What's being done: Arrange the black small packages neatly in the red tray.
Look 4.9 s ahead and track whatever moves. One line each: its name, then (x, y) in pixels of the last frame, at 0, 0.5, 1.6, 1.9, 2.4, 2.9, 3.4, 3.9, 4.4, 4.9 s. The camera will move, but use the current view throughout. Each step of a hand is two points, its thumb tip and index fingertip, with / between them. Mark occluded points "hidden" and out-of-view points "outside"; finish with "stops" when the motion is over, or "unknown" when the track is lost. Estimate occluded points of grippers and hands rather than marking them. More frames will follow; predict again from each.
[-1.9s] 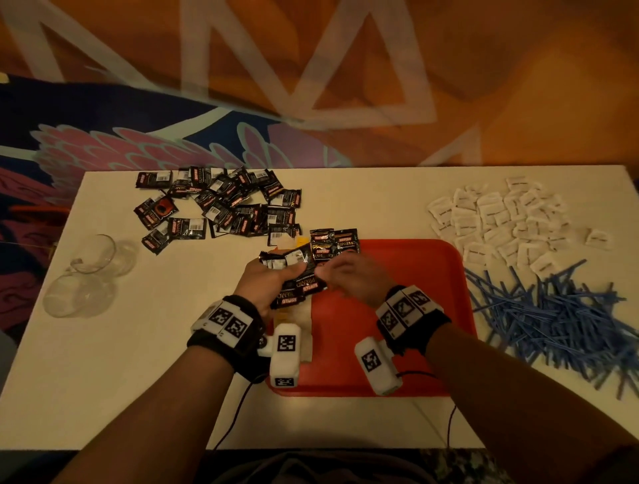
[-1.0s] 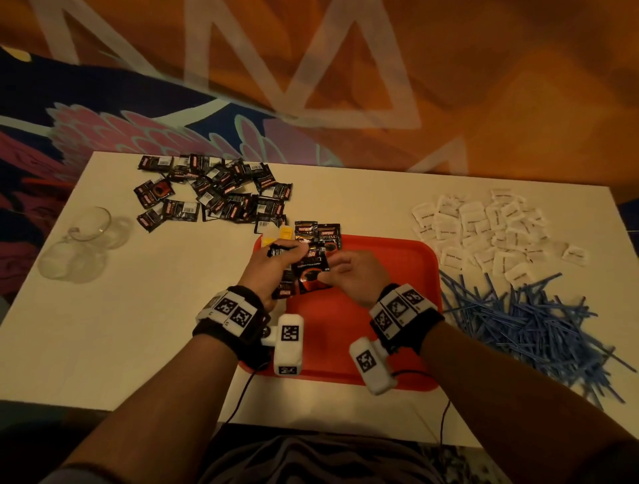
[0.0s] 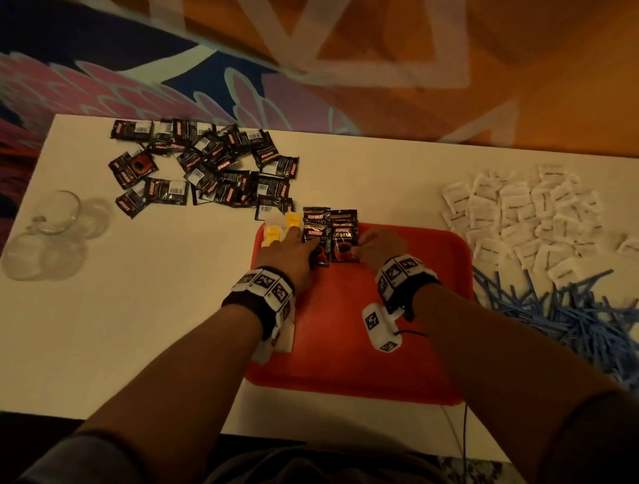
small stack of black packets: hidden hidden hidden hidden (292, 212) (271, 262) (277, 273) (267, 294) (227, 297) (226, 290)
black coffee packet: hidden hidden hidden hidden hidden (319, 233) (307, 255) (303, 278) (313, 257) (312, 251)
left hand: (304, 273)/(316, 235) (303, 269)/(315, 231) (318, 241)/(314, 200) (317, 238)/(316, 200) (305, 213)/(303, 207) (278, 202)/(297, 236) (299, 243)/(295, 235) (288, 243)/(288, 265) (244, 261)/(252, 267) (242, 256)/(248, 262)
right hand: (351, 248)/(358, 243) (349, 247)/(359, 240) (348, 246)/(358, 238) (350, 247)/(358, 237) (345, 232)/(354, 233) (322, 238)/(327, 227) (310, 264)/(317, 257) (311, 286)/(316, 288) (323, 265)/(329, 262) (322, 257)/(328, 252)

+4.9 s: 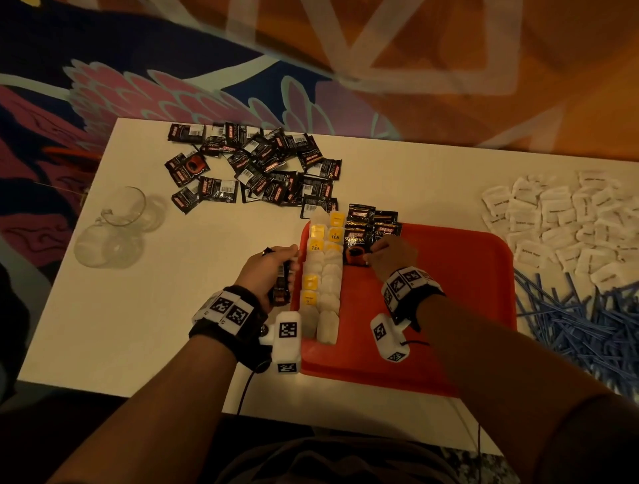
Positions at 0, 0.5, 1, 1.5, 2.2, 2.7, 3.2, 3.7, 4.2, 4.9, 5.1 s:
small stack of black packets: (281, 281) (318, 269) (318, 279) (323, 249) (310, 270) (301, 274) (299, 273) (334, 268) (332, 283) (316, 257) (314, 257)
black coffee packet: hidden (317, 249) (349, 251) (361, 279) (396, 262) (386, 252) (385, 247) stops
black coffee packet: hidden hidden hidden hidden hidden hidden hidden hidden (365, 250) (344, 283) (340, 286)
left hand: (296, 249)/(300, 255) (333, 247)/(325, 255) (331, 233)/(342, 262) (349, 247)/(350, 243) (325, 255)/(329, 245) (313, 263)/(318, 251) (311, 261)/(316, 250) (340, 255)/(343, 249) (321, 228)/(348, 263) (347, 257)/(345, 258) (340, 258)/(341, 261)
right hand: (365, 254)/(371, 250) (334, 253)/(341, 246) (352, 250)/(353, 240) (363, 270)/(369, 262) (398, 267)/(400, 264) (389, 254)/(396, 250) (396, 246)/(403, 236) (388, 245)/(392, 236) (382, 254)/(380, 247) (350, 291)/(352, 286) (345, 293)/(347, 290)

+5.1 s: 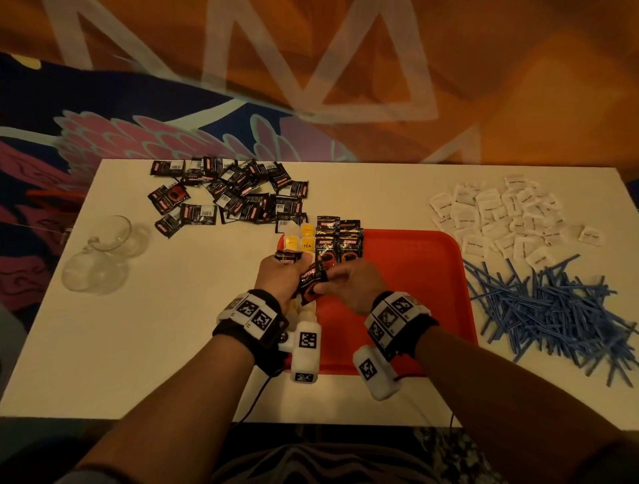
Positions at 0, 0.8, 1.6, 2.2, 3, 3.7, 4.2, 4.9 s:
small stack of black packets: (288, 257) (246, 279) (273, 272) hidden hidden hidden hidden hidden
black coffee packet: (313, 281) (326, 260) stops
black coffee packet: hidden hidden hidden (317, 279) (349, 263) stops
bunch of black packets: (252, 208) (252, 208) (252, 208) (252, 208) (252, 208) (252, 208) (255, 205) (207, 255)
left hand: (310, 257)/(311, 259) (256, 261)/(259, 262) (276, 256)/(272, 250) (312, 262)/(315, 253) (325, 269)/(333, 260) (325, 265)/(331, 255) (287, 233)/(295, 204) (199, 294)/(209, 269)
right hand: (316, 286)/(319, 284) (334, 264)/(342, 259) (312, 253)/(323, 257) (325, 282)/(326, 277) (356, 266)/(361, 263) (352, 260)/(363, 246) (343, 250)/(353, 233) (242, 284)/(238, 263)

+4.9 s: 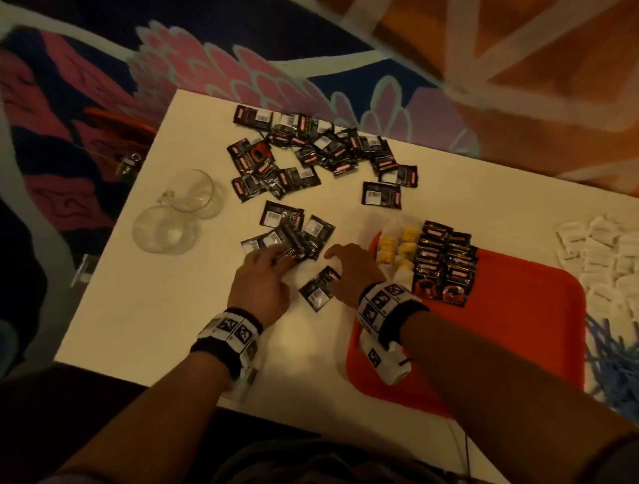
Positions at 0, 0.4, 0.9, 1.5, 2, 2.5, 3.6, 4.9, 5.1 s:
bunch of black packets: (292, 237) (292, 242) (288, 249) (294, 249) (287, 269) (285, 269) (602, 373) (400, 268) (432, 267)
black coffee packet: hidden hidden hidden hidden hidden hidden hidden (513, 311) (482, 313)
left hand: (282, 285)/(294, 256) (272, 260)/(286, 224) (283, 283)/(286, 247) (286, 273)/(284, 237) (285, 279)/(276, 269) (298, 262)/(320, 270) outside (461, 289)/(445, 288) (511, 300)/(498, 296)
right hand: (329, 283)/(326, 255) (317, 286)/(306, 253) (303, 274)/(305, 250) (287, 269)/(307, 219) (284, 272)/(290, 267) (287, 272)/(282, 239) (609, 464)/(603, 366) (500, 333)/(526, 351) (476, 345)/(501, 343)

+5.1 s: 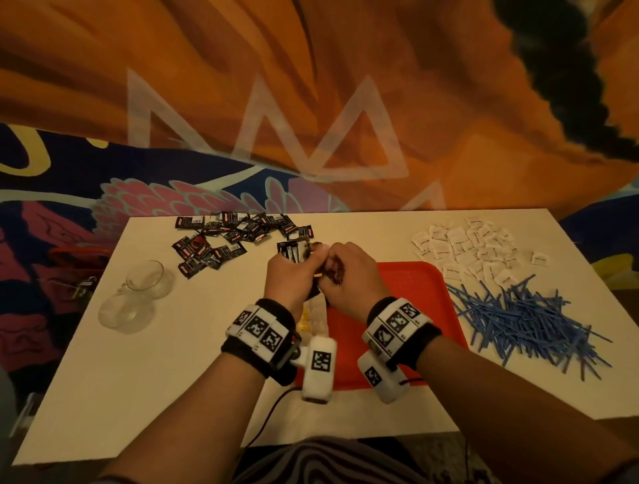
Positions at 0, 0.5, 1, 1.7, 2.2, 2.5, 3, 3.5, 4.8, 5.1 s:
bunch of black packets: (291, 251) (315, 267) (288, 302) (267, 322) (269, 322) (276, 320) (308, 301) (311, 274) (302, 309) (288, 321)
black coffee packet: (316, 261) (343, 279) (341, 300) (334, 299) (334, 299) (334, 300) hidden hidden (336, 297) (336, 297)
black coffee packet: hidden hidden hidden hidden hidden hidden (332, 273) (354, 275) (363, 296) (365, 291)
left hand: (325, 250)/(324, 253) (341, 258)/(336, 259) (300, 292)/(302, 289) (279, 311)/(278, 304) (280, 310)/(279, 303) (281, 312)/(290, 302) (328, 288)/(323, 287) (335, 271)/(333, 272) (314, 291)/(317, 298) (299, 307)/(301, 309)
right hand: (320, 281)/(325, 271) (351, 289)/(352, 283) (349, 310)/(351, 308) (341, 308)/(346, 305) (340, 305)/(346, 305) (344, 304)/(349, 302) (326, 283)/(328, 278) (355, 287)/(354, 278) (364, 305)/(366, 301) (369, 305)/(371, 303)

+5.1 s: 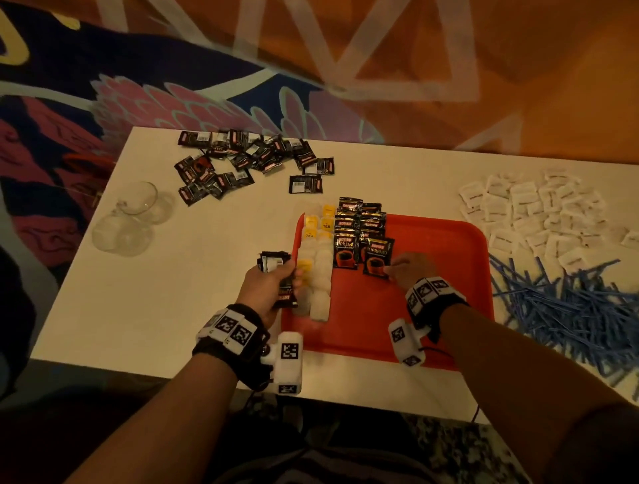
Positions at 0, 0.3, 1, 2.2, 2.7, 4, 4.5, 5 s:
bunch of black packets: (279, 277) (278, 277) (306, 271) (323, 240) (320, 245) (250, 282) (273, 269) (305, 264)
black coffee packet: hidden hidden hidden (359, 267) (351, 275) (344, 263) stops
left hand: (295, 262)/(297, 265) (293, 263)/(294, 264) (313, 259)/(323, 260) (354, 235)/(351, 233) (353, 249)/(347, 242) (266, 270)/(266, 271) (283, 259)/(285, 259) (311, 213)/(332, 242)
right hand: (384, 268)/(387, 265) (377, 263)/(382, 260) (381, 257)/(385, 259) (359, 271)/(363, 273) (356, 283)/(358, 282) (350, 268)/(359, 261) (348, 255)/(355, 255) (349, 236)/(351, 229)

